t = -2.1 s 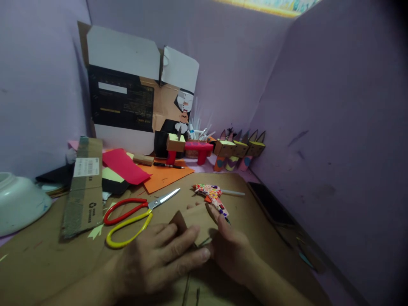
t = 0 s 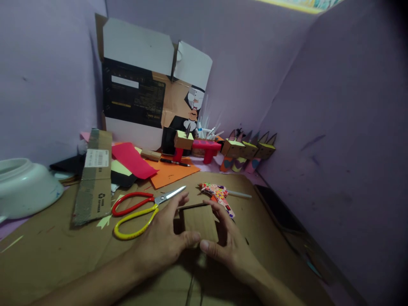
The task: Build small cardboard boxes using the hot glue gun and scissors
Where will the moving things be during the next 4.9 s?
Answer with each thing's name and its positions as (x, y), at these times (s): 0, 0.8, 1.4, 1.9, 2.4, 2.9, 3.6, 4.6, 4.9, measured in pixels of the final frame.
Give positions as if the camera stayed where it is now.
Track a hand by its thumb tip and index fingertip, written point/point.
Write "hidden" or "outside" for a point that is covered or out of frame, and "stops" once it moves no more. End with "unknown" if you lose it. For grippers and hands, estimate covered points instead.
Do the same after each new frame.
small brown cardboard box: (199, 224) (201, 231) (199, 231) (205, 226) (209, 225) (215, 223) (208, 233) (209, 233) (203, 242)
scissors with red and yellow handles: (150, 207) (150, 207) (150, 207) (150, 207) (158, 196) (162, 204) (168, 216) (167, 222) (168, 228)
left hand: (196, 231)/(188, 193) (192, 233)/(204, 207) (190, 231)/(200, 203) (144, 209)/(154, 194) (160, 206)/(161, 191) unknown
right hand: (201, 242)/(202, 202) (196, 250)/(199, 207) (204, 221)/(199, 208) (209, 214)/(206, 202) (216, 210)/(208, 205) (218, 206)/(213, 197) (212, 216)/(210, 197) (213, 217)/(208, 200) (209, 221)/(203, 202)

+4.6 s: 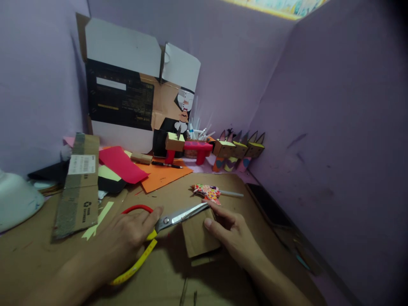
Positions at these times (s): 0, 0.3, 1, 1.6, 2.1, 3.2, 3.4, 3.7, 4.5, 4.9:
small brown cardboard box: (201, 236) (195, 246) (200, 236) (184, 222) (186, 227) (184, 221) (184, 221) (184, 222) (183, 223) (181, 225)
scissors with red and yellow handles: (158, 227) (159, 233) (146, 220) (137, 211) stops
left hand: (140, 230)/(161, 210) (147, 232)/(164, 218) unknown
right hand: (204, 219)/(199, 202) (201, 224)/(195, 205) (204, 215)/(199, 200) (216, 209)/(202, 199) (196, 230)/(193, 209) (191, 234)/(191, 222) (191, 235)/(191, 222) (192, 233)/(189, 223) (193, 233)/(191, 224) (196, 239)/(193, 233)

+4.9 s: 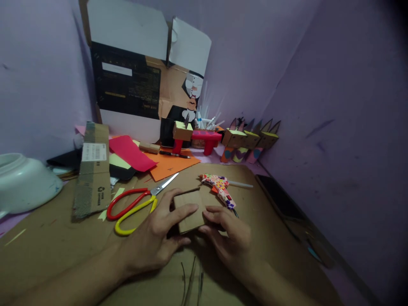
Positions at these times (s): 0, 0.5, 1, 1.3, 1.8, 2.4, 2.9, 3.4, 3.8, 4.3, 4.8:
small brown cardboard box: (190, 212) (189, 212) (184, 205) (181, 202) stops
colorful patterned hot glue gun: (218, 184) (218, 184) (220, 184) (252, 174) (230, 220) (218, 229) (218, 230) (217, 228) (221, 224) (227, 221) (228, 219)
left hand: (182, 231)/(197, 208) (165, 225)/(193, 212) (163, 217)/(188, 204) (169, 216)/(185, 193) (160, 219)/(184, 189) (163, 217)/(187, 189) stops
right hand: (205, 226)/(202, 219) (215, 215)/(214, 210) (218, 193)/(222, 194) (234, 198)/(235, 194) (229, 240)/(223, 234) (217, 249)/(206, 227) (216, 249)/(207, 230) (215, 249)/(205, 231) (219, 246)/(212, 230) (223, 241)/(216, 228) (222, 238)/(216, 226)

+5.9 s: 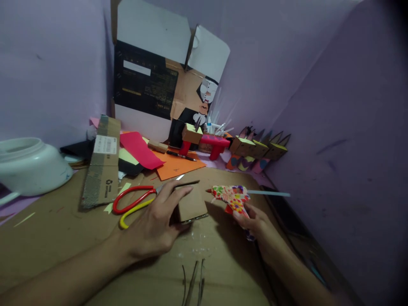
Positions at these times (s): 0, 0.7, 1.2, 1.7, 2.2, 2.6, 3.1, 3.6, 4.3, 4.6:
small brown cardboard box: (191, 203) (201, 218) stops
colorful patterned hot glue gun: (233, 197) (217, 193) stops
left hand: (181, 219)/(193, 189) (189, 237)/(199, 199) (186, 235)/(204, 214) (188, 233)/(202, 218) (190, 234)/(203, 218) (192, 233)/(202, 218) (193, 234)/(203, 220) (185, 232)/(197, 217) (184, 231)/(193, 221) (182, 230)/(194, 226)
right hand: (230, 211)/(225, 208) (207, 253)/(204, 207) (208, 242)/(205, 216) (208, 241)/(206, 217) (209, 238)/(205, 218) (206, 238)/(203, 220) (206, 236)/(204, 220) stops

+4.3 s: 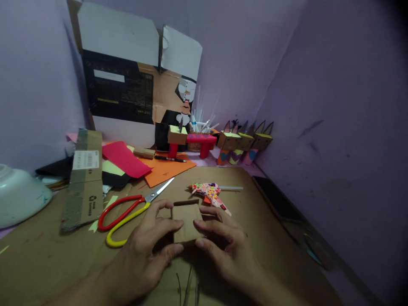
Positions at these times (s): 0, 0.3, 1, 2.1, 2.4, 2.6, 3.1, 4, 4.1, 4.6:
small brown cardboard box: (187, 222) (188, 220) (188, 220) (190, 218) (189, 218) (189, 219) (188, 221) (191, 214) (194, 216) (201, 213)
left hand: (174, 238)/(182, 226) (171, 237)/(183, 231) (174, 238)/(180, 226) (182, 234)/(183, 225) (178, 237)/(183, 228) (178, 237)/(182, 227) (185, 243)/(181, 203) (188, 234)/(185, 191) (191, 236)/(188, 194) (176, 219)/(186, 203)
right hand: (198, 238)/(193, 225) (199, 237)/(193, 224) (198, 238)/(196, 219) (198, 238)/(200, 225) (199, 234)/(202, 229) (200, 234)/(202, 228) (201, 235)/(203, 229) (199, 227)/(204, 201) (197, 232)/(205, 192) (208, 226)/(208, 187)

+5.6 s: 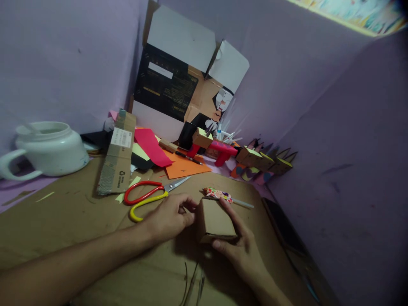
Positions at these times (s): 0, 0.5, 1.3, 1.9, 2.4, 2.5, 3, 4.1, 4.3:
small brown cardboard box: (215, 221) (214, 223) (216, 224) (219, 230) (219, 234) (219, 234) (217, 233) (215, 221) (216, 220)
left hand: (198, 218)/(200, 210) (213, 220)/(210, 218) (214, 221)/(213, 216) (219, 236)/(215, 217) (219, 244)/(215, 220) (218, 245)/(215, 221) (217, 242)/(215, 218) (214, 220)/(212, 209) (208, 203)/(209, 215)
right hand: (212, 239)/(218, 199) (211, 243)/(213, 204) (214, 239)/(217, 205) (207, 250)/(219, 211) (207, 254)/(221, 215) (207, 253)/(220, 215) (206, 250)/(220, 212) (216, 239)/(223, 198) (230, 223)/(221, 197)

